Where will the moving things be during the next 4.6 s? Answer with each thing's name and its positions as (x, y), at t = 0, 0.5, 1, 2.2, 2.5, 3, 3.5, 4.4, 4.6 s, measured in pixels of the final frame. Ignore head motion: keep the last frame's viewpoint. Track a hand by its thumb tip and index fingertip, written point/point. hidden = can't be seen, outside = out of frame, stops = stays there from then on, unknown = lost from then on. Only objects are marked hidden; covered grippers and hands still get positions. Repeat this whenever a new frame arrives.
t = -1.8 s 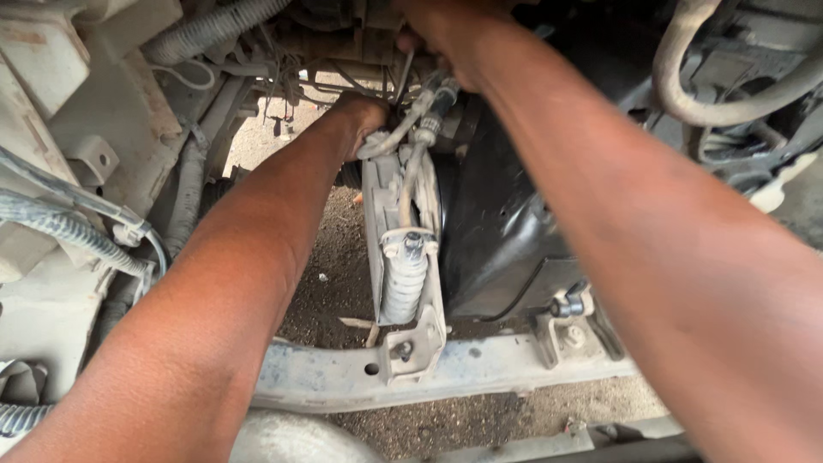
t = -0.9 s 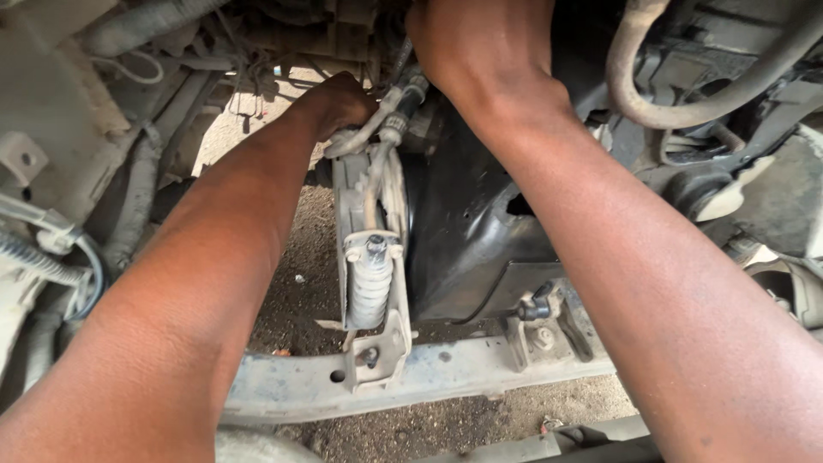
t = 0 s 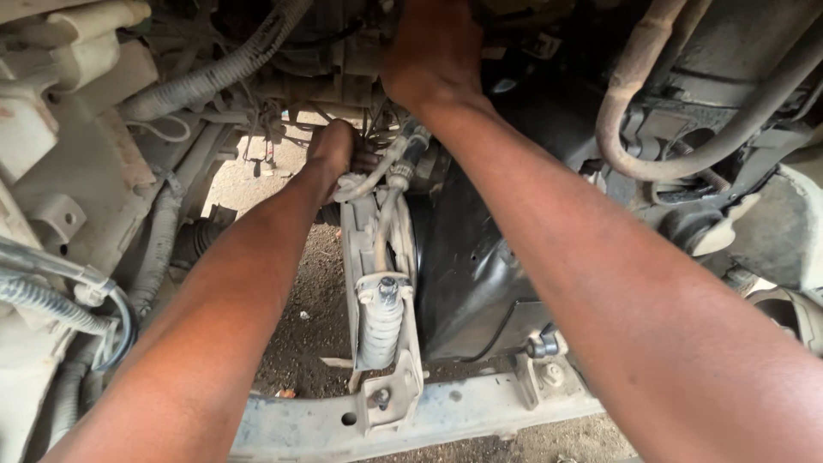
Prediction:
silver metal wrench: (383, 108) (385, 103) (350, 95) (371, 169) (353, 89) (370, 129) (356, 103) (354, 169) (346, 136)
left hand: (351, 139)/(373, 149) (371, 162)/(376, 167) (373, 153)/(371, 163) (377, 177)/(372, 175) (370, 164)/(375, 167) (373, 166)/(380, 171) (363, 167)/(372, 168) (365, 156)/(369, 165) (365, 159)/(368, 167)
right hand: (402, 51)/(410, 23) (382, 51)/(409, 24) (368, 121)/(377, 101) (379, 154)/(400, 145) (351, 94)/(377, 85) (366, 96)/(386, 90) (340, 64)/(358, 47) (353, 194)/(357, 179) (351, 152)/(358, 138)

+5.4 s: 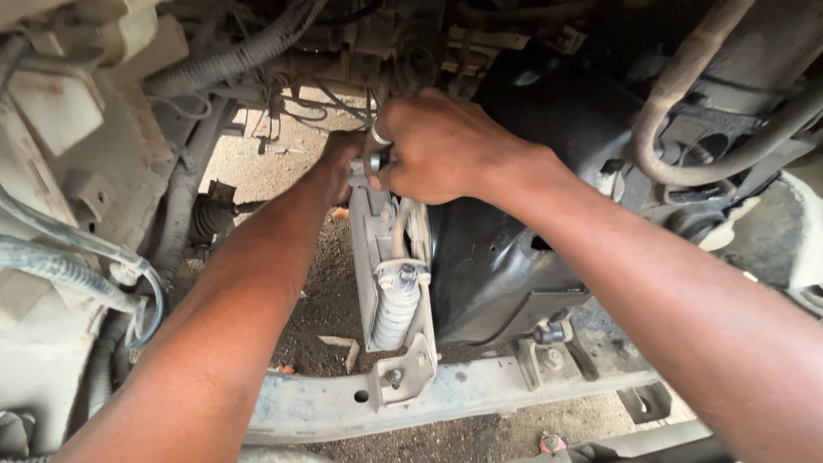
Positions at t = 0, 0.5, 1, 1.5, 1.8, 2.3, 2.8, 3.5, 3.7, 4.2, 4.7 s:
silver metal wrench: (374, 161) (382, 91) (392, 84) (355, 112) (387, 78) (361, 107) (390, 80) (366, 84) (385, 87) (369, 143) (392, 85)
right hand: (382, 172)/(401, 147) (370, 41)/(385, 34) (383, 25)/(401, 42) (362, 120)/(372, 99) (379, 10)/(400, 19) (368, 124)/(383, 106) (399, 37)/(404, 44) (373, 70)/(387, 56) (392, 43)/(405, 39) (388, 153)/(394, 141) (390, 24)/(403, 38)

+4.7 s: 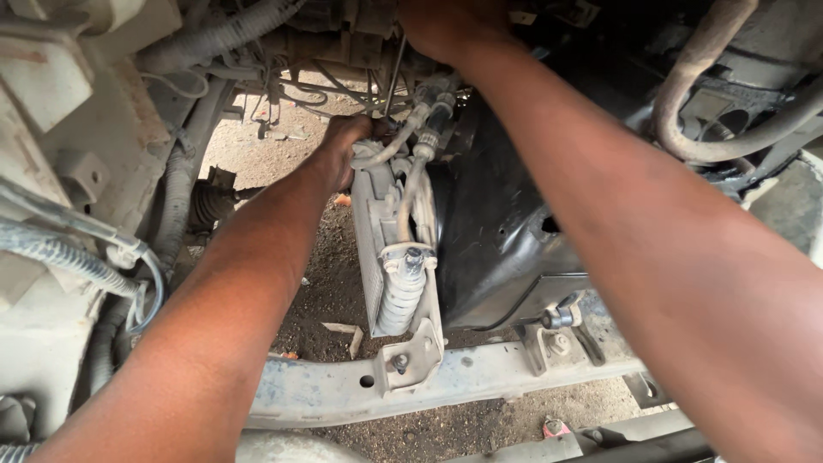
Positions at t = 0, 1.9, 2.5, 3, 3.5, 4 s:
silver metal wrench: (397, 64) (400, 78) (393, 83) (380, 70) (394, 76) (402, 65)
right hand: outside/(410, 14) (415, 1)/(423, 11) (393, 130)/(414, 90) (374, 31)/(386, 15) (414, 20)/(416, 28) (420, 22)/(426, 27)

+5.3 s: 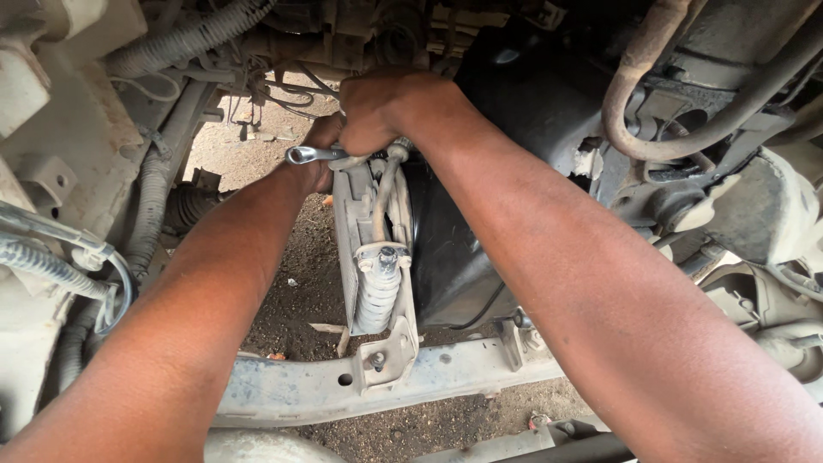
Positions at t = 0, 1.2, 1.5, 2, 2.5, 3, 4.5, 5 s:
silver metal wrench: (324, 153) (366, 86) (368, 88) (364, 78) (312, 63) (363, 79) (348, 87) (320, 154)
left hand: (362, 125)/(373, 128) (356, 125)/(366, 129) (356, 128)/(364, 129) (355, 128)/(366, 130) (351, 122)/(361, 128) (355, 125)/(363, 129) (348, 125)/(354, 133) (340, 114)/(359, 127)
right hand: (365, 145)/(372, 123) (371, 34)/(375, 17) (375, 30)/(378, 22) (356, 73)/(365, 55) (312, 79)/(331, 49) (360, 40)/(372, 48) (323, 49)/(347, 47) (333, 164)/(343, 117)

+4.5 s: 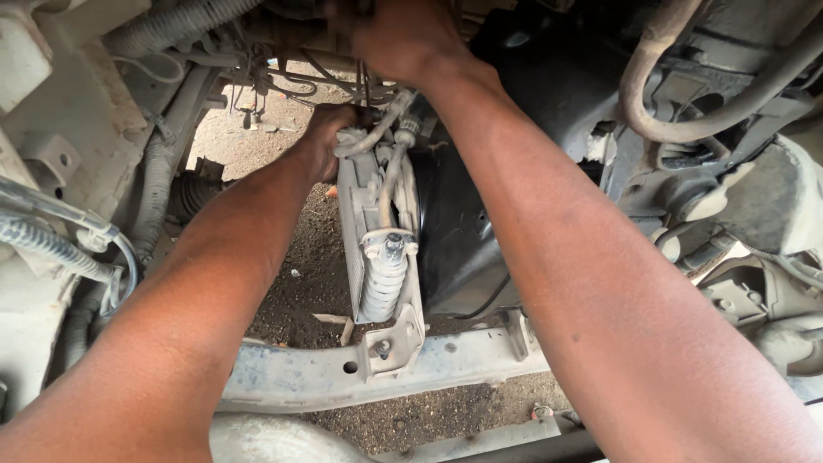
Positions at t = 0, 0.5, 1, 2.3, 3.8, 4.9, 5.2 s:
silver metal wrench: (363, 72) (333, 140) (372, 81) (379, 72) (330, 42) (376, 74) (373, 69)
right hand: (339, 33)/(362, 31) (346, 151)/(357, 103) (356, 73)/(366, 52) (372, 37)/(385, 29) (335, 83)/(351, 63) (367, 5)/(383, 31) (384, 13)/(394, 36)

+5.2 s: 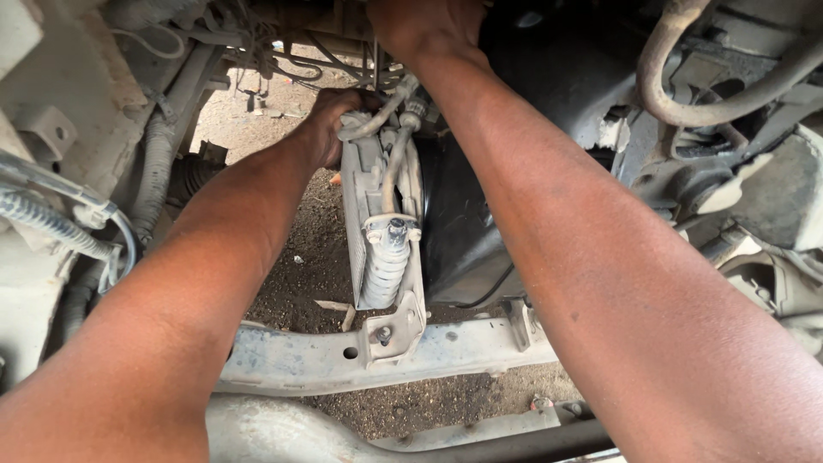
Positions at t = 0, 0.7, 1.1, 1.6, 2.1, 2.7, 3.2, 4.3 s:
silver metal wrench: (377, 57) (346, 54) (342, 51) (368, 59) (366, 54) (343, 126) (374, 50) (365, 50)
left hand: (367, 103)/(374, 106) (372, 101)/(381, 108) (365, 100)/(375, 107) (365, 103)/(374, 110) (353, 101)/(364, 107) (385, 99)/(372, 114) (361, 101)/(369, 108) (359, 102)/(370, 112)
right hand: outside/(399, 22) (340, 114)/(352, 49) (342, 97)/(342, 48) (313, 23)/(323, 31) (329, 33)/(347, 22) (323, 152)/(338, 115) (351, 43)/(365, 39) (363, 89)/(391, 45)

